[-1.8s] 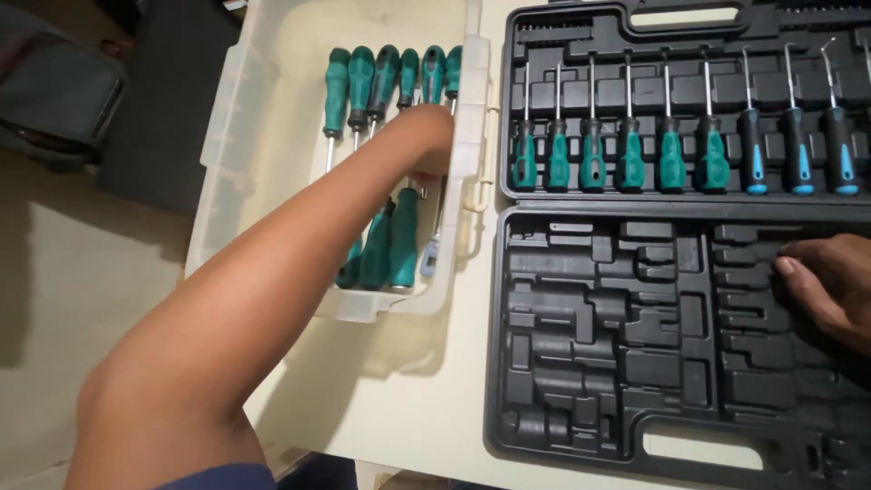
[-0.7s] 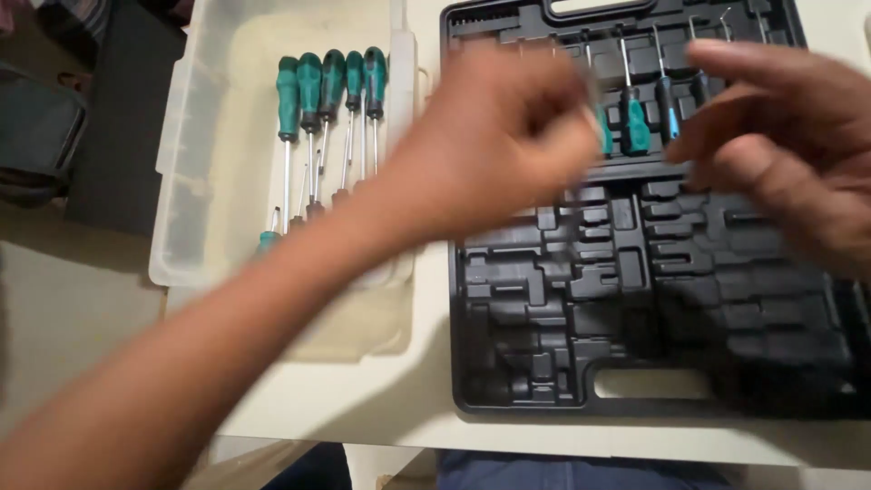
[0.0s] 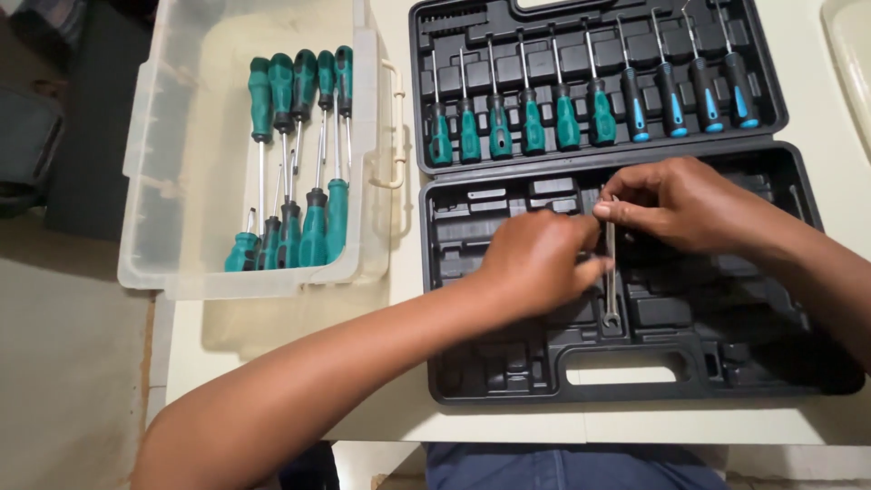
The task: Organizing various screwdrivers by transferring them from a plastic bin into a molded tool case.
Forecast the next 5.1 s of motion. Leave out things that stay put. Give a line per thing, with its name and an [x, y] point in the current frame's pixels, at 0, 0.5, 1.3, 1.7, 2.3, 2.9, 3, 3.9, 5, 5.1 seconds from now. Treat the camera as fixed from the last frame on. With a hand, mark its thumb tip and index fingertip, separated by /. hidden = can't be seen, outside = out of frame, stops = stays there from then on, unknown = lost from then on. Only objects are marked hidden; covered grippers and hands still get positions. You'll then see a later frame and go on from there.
large all-green screwdriver: [261, 136] [261, 136] [261, 136] [259, 104] [246, 92] hidden hidden [671, 172] [658, 186] [660, 184]
left hand: [609, 266]/[584, 252] [606, 295]/[591, 287] [229, 135]/[238, 139] [265, 156]/[269, 159] [230, 131]/[235, 139] unknown
right hand: [598, 213]/[598, 221] [600, 222]/[591, 195] [596, 223]/[595, 193] [602, 221]/[593, 190] [601, 226]/[590, 192] [749, 113]/[753, 85] [778, 117]/[798, 47] [739, 197]/[740, 144] [740, 194]/[729, 160] [741, 194]/[728, 160]

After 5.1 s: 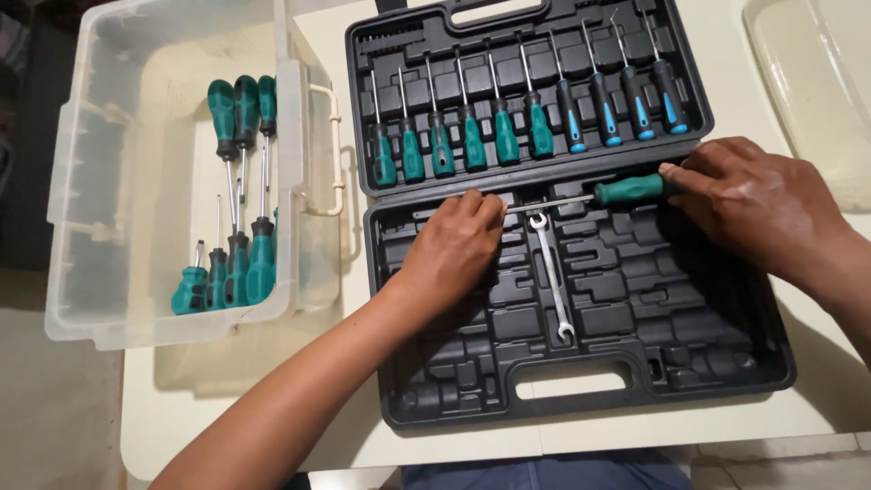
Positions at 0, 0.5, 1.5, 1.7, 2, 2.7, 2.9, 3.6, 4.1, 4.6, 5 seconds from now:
thick green screwdriver with black collar: [227, 150] [227, 150] [224, 126] [223, 132] [188, 116] [438, 162] [563, 185] [612, 229] stops
left hand: [481, 228]/[487, 228] [473, 236]/[495, 209] [224, 149]/[219, 162] [221, 148]/[218, 164] [193, 123]/[188, 148] outside/[250, 83] [542, 208]/[546, 208] [523, 238]/[523, 251] [524, 249]/[520, 265] [554, 252]/[560, 241] [550, 256]/[549, 261]
right hand: [677, 201]/[664, 168] [676, 198]/[668, 169] [668, 215]/[670, 162] [667, 211]/[673, 164] [676, 219]/[679, 162] [804, 153]/[825, 113] [714, 250]/[753, 157] [688, 248]/[678, 197] [674, 241]/[671, 216] [674, 228]/[680, 228] [687, 230]/[681, 233]

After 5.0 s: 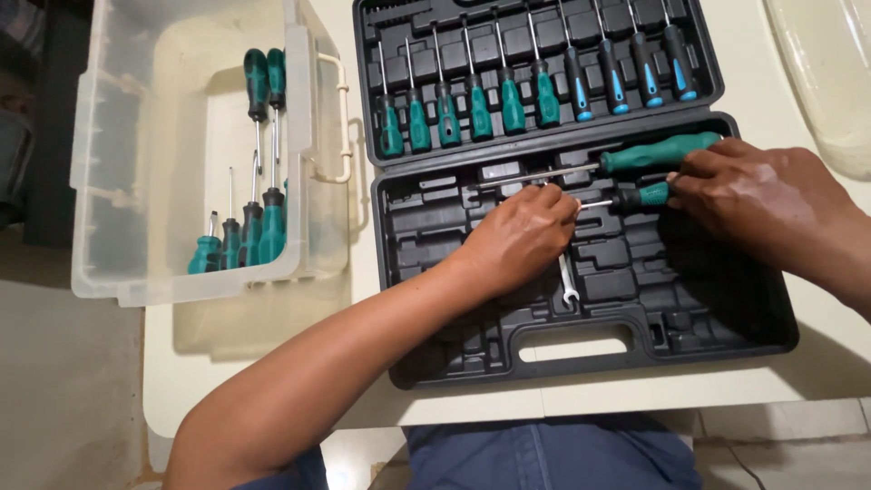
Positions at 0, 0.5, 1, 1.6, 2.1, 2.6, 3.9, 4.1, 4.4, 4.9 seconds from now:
green and black patterned screwdriver: [257, 114] [257, 114] [257, 114] [263, 103] [185, 38] [401, 40] [643, 240] stops
left hand: [558, 226]/[558, 232] [552, 226]/[570, 208] [220, 66]/[208, 101] [268, 112]/[250, 127] [173, 49]/[189, 79] [351, 30]/[322, 103] [577, 256]/[594, 252] [580, 260]/[587, 266] [591, 265]/[584, 275] [592, 262]/[585, 272]
right hand: [697, 200]/[692, 203] [678, 206]/[674, 182] [679, 220]/[680, 174] [686, 225]/[689, 176] [685, 211]/[688, 181] [803, 167]/[805, 132] [709, 248]/[695, 220] [707, 249]/[694, 221] [705, 245]/[694, 219] [703, 240]/[696, 219]

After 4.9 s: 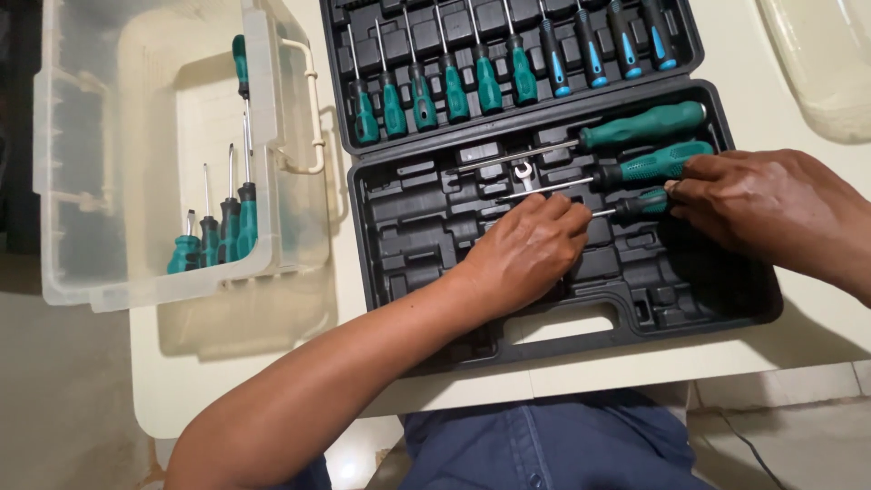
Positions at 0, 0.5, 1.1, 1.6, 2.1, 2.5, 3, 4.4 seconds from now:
left hand: [572, 237]/[566, 248] [569, 233]/[567, 243] [548, 229]/[537, 237] [555, 226]/[545, 238] [558, 226]/[544, 238] [547, 235]/[529, 238] [184, 17]/[171, 69] outside
right hand: [683, 209]/[676, 188] [682, 204]/[682, 195] [658, 211]/[661, 201] [666, 222]/[652, 216] [661, 223]/[656, 214] [656, 219]/[648, 193] [705, 228]/[697, 178] [732, 214]/[734, 170]

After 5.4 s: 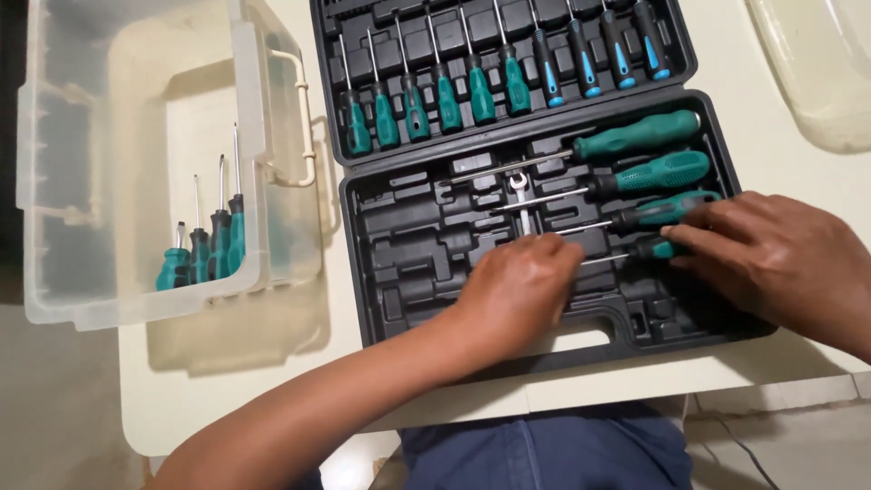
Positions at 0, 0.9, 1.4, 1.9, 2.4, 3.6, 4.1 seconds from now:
left hand: [535, 278]/[558, 280] [575, 276]/[589, 247] [570, 284]/[561, 291] [565, 281]/[560, 295] [584, 285]/[566, 275] [566, 278]/[567, 291] [565, 280]/[555, 295]
right hand: [681, 264]/[670, 231] [707, 247]/[694, 233] [732, 251]/[695, 241] [723, 246]/[700, 247] [729, 245]/[707, 246] [653, 259]/[670, 245] [655, 260]/[678, 257]

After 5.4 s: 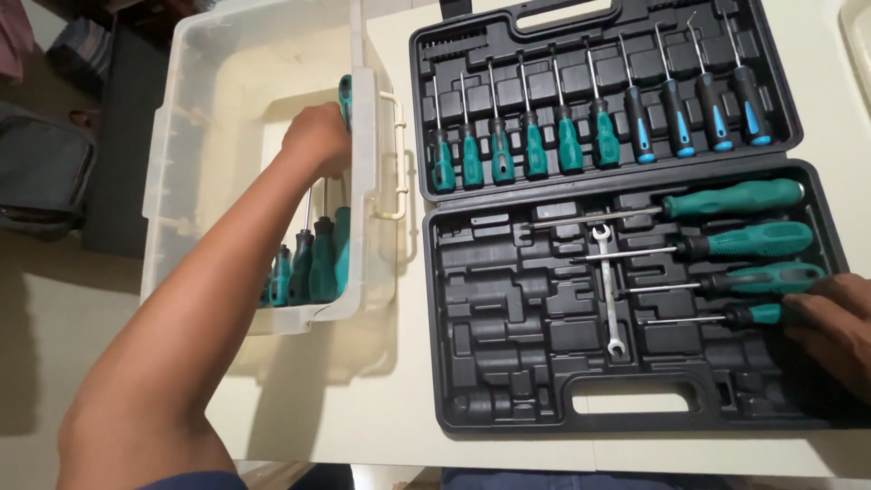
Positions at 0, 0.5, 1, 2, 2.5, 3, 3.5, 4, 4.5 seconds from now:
green bit-holder screwdriver: [348, 125] [349, 133] [261, 68] [749, 367] [715, 357] [722, 355] stops
left hand: [329, 155]/[338, 147] [358, 130]/[345, 156] [258, 51]/[268, 68] [631, 378]/[626, 376] [609, 381]/[590, 369] [620, 369]/[621, 360] [605, 365]/[600, 359] [608, 372]/[605, 357] [608, 368]/[607, 356]
right hand: [796, 327]/[790, 298] [800, 327]/[794, 296] [787, 336]/[790, 286] [779, 387]/[759, 337] [752, 378]/[727, 334] [767, 375]/[755, 344] [794, 361]/[826, 321] [797, 350]/[852, 337] [792, 348]/[800, 329]

